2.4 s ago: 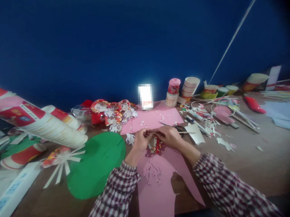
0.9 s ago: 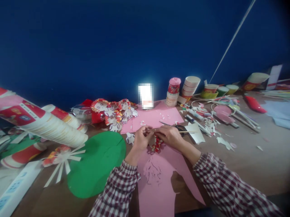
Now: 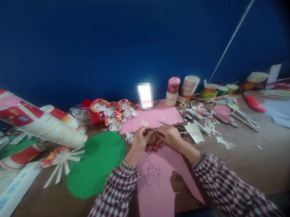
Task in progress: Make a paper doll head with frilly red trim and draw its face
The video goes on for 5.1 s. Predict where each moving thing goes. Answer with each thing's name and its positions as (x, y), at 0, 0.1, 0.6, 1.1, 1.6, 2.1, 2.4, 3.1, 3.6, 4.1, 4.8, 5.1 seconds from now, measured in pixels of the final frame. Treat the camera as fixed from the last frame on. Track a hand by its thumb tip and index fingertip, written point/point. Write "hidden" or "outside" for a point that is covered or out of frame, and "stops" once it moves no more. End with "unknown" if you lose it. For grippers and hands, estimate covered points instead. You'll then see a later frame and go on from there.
left hand: (153, 131)/(153, 130) (154, 132)/(153, 130) (153, 133)/(156, 135) (152, 133)/(152, 135) (150, 135)/(151, 135) stops

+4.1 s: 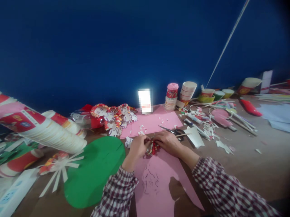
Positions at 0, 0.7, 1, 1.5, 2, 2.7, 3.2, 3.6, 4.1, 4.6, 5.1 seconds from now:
paper doll head with frilly red trim: (152, 148) (153, 148) (153, 148) (153, 148) (153, 148) (153, 148) (149, 150) (150, 150) (150, 152) (150, 151) (146, 151)
left hand: (150, 142)/(151, 140) (150, 142)/(150, 141) (150, 141)/(150, 141) (150, 142)/(150, 142) (150, 142)/(151, 142) (150, 142)/(151, 141) (144, 134)/(144, 134) (149, 137)/(146, 139) (150, 137)/(144, 135) (149, 137)/(146, 139) (147, 136)/(146, 137)

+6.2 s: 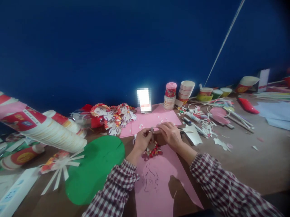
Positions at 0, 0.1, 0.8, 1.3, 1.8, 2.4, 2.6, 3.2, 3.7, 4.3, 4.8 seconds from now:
right hand: (160, 129)/(156, 127) (160, 129)/(155, 126) (158, 130)/(154, 128) (158, 131)/(154, 129) (157, 131)/(153, 129) (157, 131)/(153, 130) (157, 132)/(153, 130) (156, 131)/(153, 131) (156, 132)/(154, 131) stops

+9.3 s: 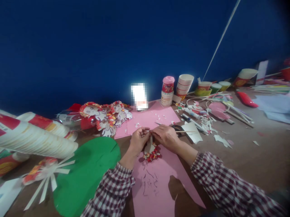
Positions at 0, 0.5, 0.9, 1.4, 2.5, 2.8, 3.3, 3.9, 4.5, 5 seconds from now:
left hand: (153, 133)/(150, 129) (151, 130)/(150, 137) (151, 131)/(151, 137) (152, 133)/(152, 134) (151, 130)/(150, 136) (152, 131)/(151, 136) (152, 133)/(151, 133) (152, 132)/(148, 127) stops

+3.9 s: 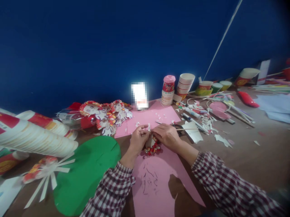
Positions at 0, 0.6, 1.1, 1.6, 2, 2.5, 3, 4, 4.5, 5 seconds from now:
left hand: (152, 132)/(148, 126) (152, 130)/(148, 125) (152, 131)/(148, 126) (152, 131)/(150, 127) (151, 130)/(152, 133) (151, 130)/(152, 134) (152, 131)/(152, 135) (150, 133)/(152, 133) (151, 134)/(152, 133) (152, 133)/(154, 136)

